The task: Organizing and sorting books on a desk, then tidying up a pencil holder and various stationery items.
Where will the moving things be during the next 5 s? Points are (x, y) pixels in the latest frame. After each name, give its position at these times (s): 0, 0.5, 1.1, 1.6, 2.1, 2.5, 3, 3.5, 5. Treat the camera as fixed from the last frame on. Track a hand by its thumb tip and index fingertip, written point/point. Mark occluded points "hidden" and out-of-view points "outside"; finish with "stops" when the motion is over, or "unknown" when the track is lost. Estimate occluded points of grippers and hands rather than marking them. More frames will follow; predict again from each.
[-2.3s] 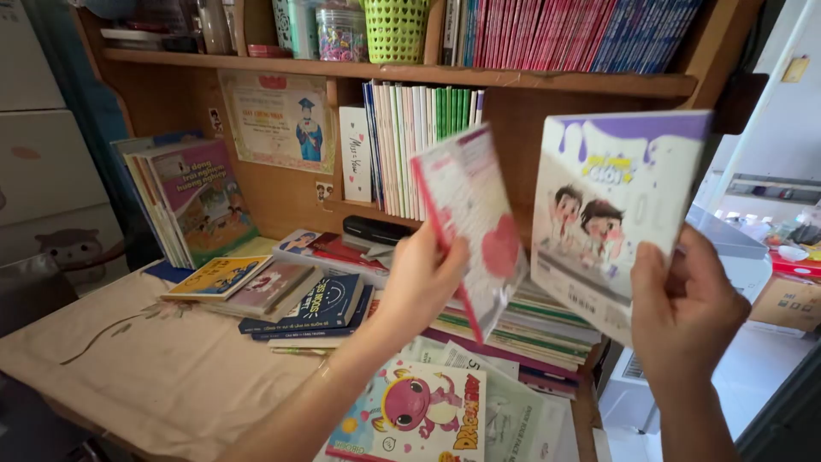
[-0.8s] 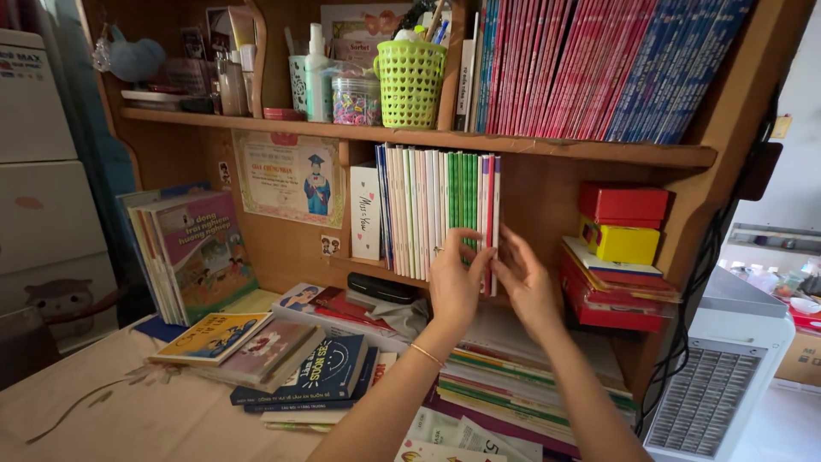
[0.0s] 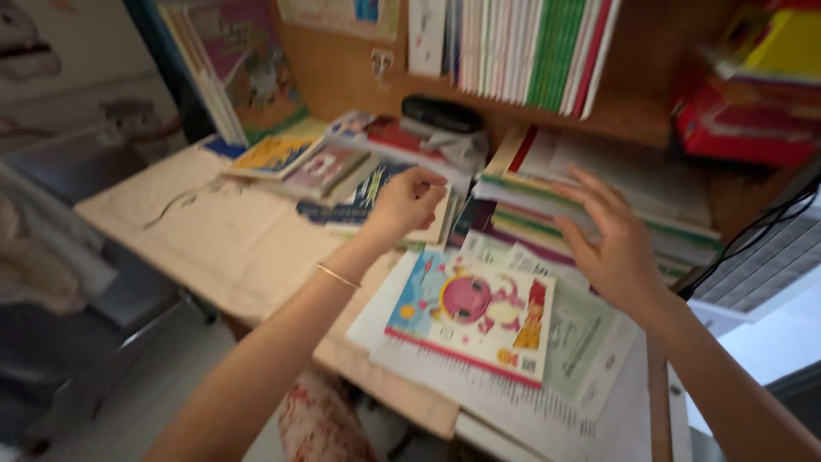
pink dragon notebook: (472, 312) (466, 297) (494, 253) (603, 151) outside outside outside stops
green illustrated notebook: (372, 235) (372, 235) (372, 235) (372, 235) (372, 235) (372, 235) (372, 235) (372, 235) (492, 77)
cream astronaut notebook: (430, 218) (430, 218) (430, 218) (430, 218) (430, 218) (430, 218) (430, 218) (375, 213) (611, 75)
left hand: (441, 191)/(438, 184) (401, 263)/(407, 250) (356, 237)/(352, 223) (428, 224)/(439, 216) (707, 110)/(695, 37) (594, 108)/(589, 64) (327, 189)/(310, 171) (326, 244)/(338, 239) (524, 120)/(535, 119)
right hand: (561, 221)/(561, 181) (487, 348)/(488, 312) (534, 280)/(536, 248) (634, 215)/(648, 199) (679, 113)/(731, 73) (592, 42)/(626, 2) (442, 164)/(440, 138) (388, 240)/(396, 231) (517, 213)/(638, 80)

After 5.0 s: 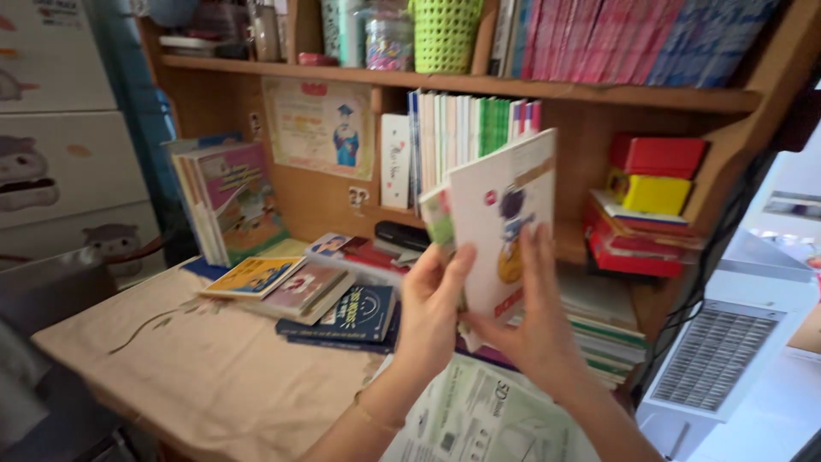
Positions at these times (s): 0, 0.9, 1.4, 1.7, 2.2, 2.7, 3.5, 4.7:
green illustrated notebook: (439, 225) (526, 192) (550, 171) (550, 156) (548, 169) stops
cream astronaut notebook: (504, 231) (618, 202) (643, 211) (634, 203) (577, 170) (547, 165) (557, 174) (557, 174)
pink photo album: (303, 289) (303, 289) (303, 289) (303, 289) (303, 289) (303, 289) (303, 289) (317, 277)
left hand: (461, 253)/(470, 251) (521, 198)/(509, 200) (564, 166)/(528, 134) (554, 257)/(539, 219) (530, 224)/(547, 201) (501, 244)/(515, 193) (426, 291)/(422, 250) (213, 307)/(250, 299)
right hand: (467, 319)/(532, 227) (606, 238)/(614, 241) (638, 253)/(653, 252) (632, 248)/(643, 251) (572, 212)/(581, 201) (507, 192)/(537, 159) (492, 223)/(547, 168) (271, 296)/(261, 268)

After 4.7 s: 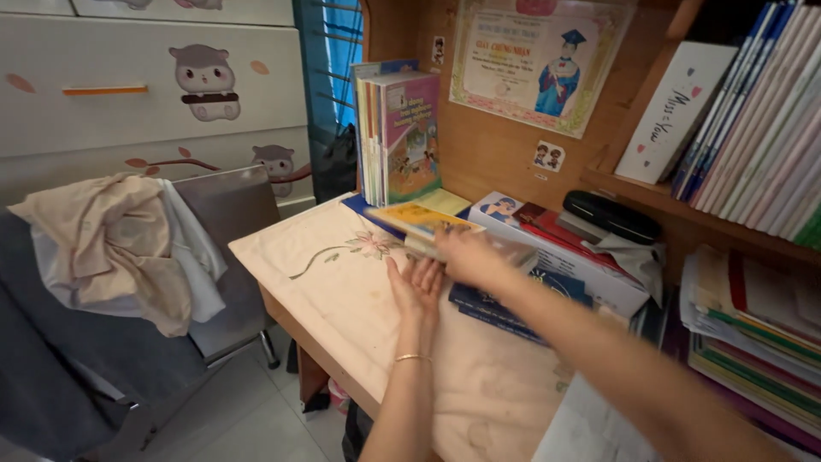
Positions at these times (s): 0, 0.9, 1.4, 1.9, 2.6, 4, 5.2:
orange-yellow book with blue illustration: (421, 222) outside (599, 449) outside outside outside outside
pink photo album: (503, 253) outside outside outside outside outside outside
left hand: (388, 259)/(416, 257) (467, 282)/(452, 272) (543, 373)/(511, 336) outside outside (553, 384)/(538, 377) outside
right hand: (452, 264)/(444, 229) outside outside/(716, 447) outside outside outside outside

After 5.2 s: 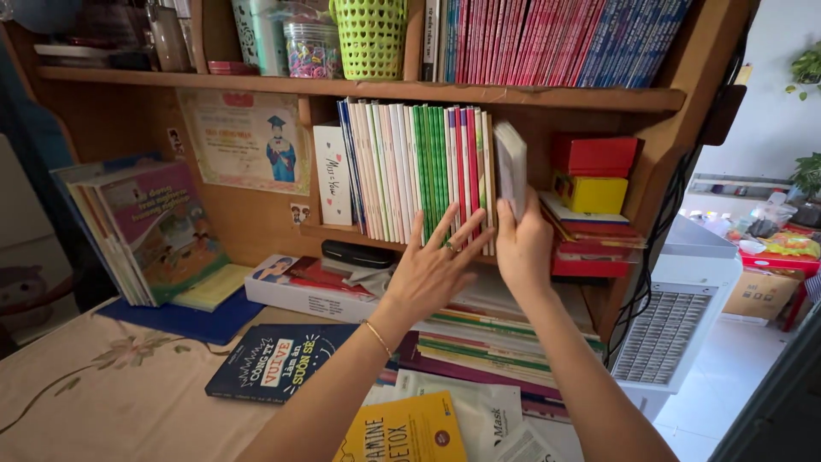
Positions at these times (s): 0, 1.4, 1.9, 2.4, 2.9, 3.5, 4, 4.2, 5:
pink photo album: (512, 173) (503, 190) stops
yellow Dopamine Detox book: (404, 432) (404, 432) (404, 432) (385, 449) (381, 446) (385, 426) (567, 237) (564, 202) (501, 173)
left hand: (473, 278)/(490, 227) (400, 313)/(404, 265) (271, 383)/(272, 368) (298, 437)/(315, 434) (304, 430)/(304, 414) (318, 409)/(309, 368) (447, 355)/(427, 299) (494, 321)/(480, 258) (478, 266)/(485, 208)
right hand: (505, 201)/(520, 177) (470, 186)/(510, 146) (379, 427)/(362, 372) outside/(346, 443) outside/(351, 445) outside/(363, 441) (561, 286)/(576, 257) (563, 242)/(577, 219) (511, 169)/(503, 159)

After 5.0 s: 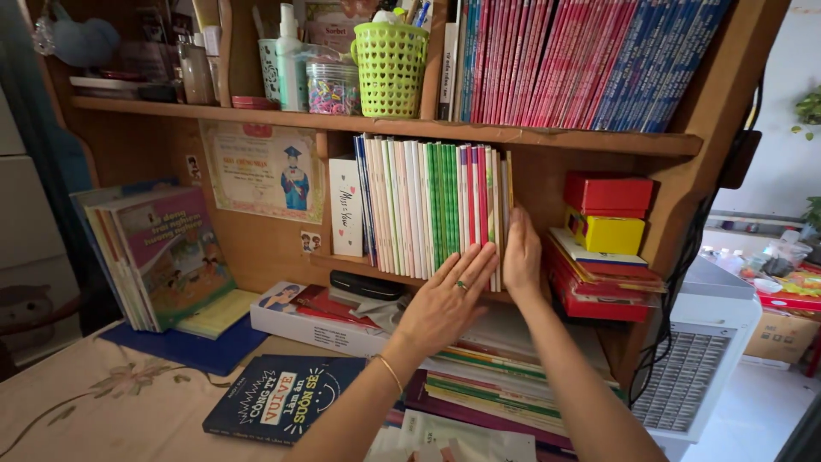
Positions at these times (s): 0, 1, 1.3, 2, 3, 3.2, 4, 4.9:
yellow Dopamine Detox book: (511, 216) (523, 231) stops
pale green paperback book: outside outside outside outside (590, 273) (572, 246) (532, 209) (535, 225)
left hand: (486, 311)/(494, 254) (299, 446)/(300, 417) outside (310, 461)/outside (390, 402)/(375, 358) (461, 382)/(449, 335) (509, 330)/(515, 275) (548, 88)/(513, 41)
right hand: (520, 215)/(512, 203) outside/(385, 445) outside outside (568, 354)/(597, 331) (556, 314)/(590, 280) (534, 220)/(535, 197) (556, 77)/outside

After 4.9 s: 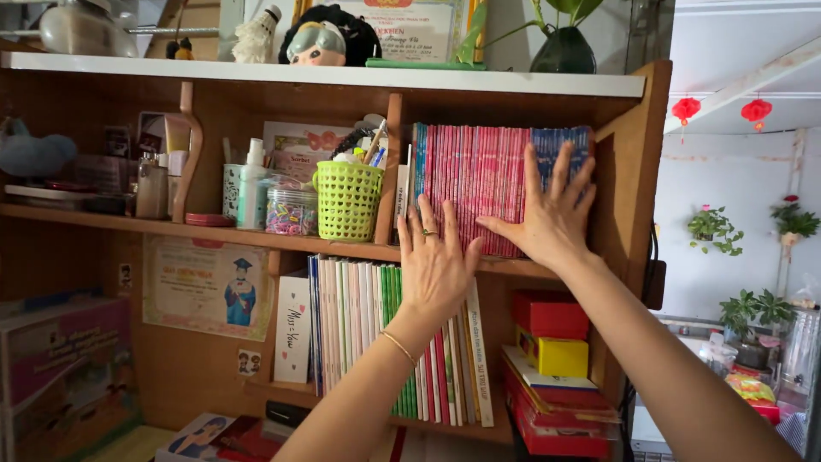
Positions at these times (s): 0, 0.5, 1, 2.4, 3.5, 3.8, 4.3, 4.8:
navy smiley-face book: outside outside outside outside (530, 379) (497, 359) (497, 342) (488, 320)
left hand: (475, 238)/(444, 199) (488, 255)/(462, 207) outside/(368, 437) outside (453, 461)/(482, 411) (447, 456)/(473, 405) (430, 452)/(471, 406) outside/(457, 416)
right hand: (482, 227)/(538, 146) (501, 218)/(524, 150) (434, 351)/(433, 303) outside (517, 434)/(548, 400) (491, 396)/(514, 358) (489, 368)/(504, 331) (452, 365)/(496, 318)

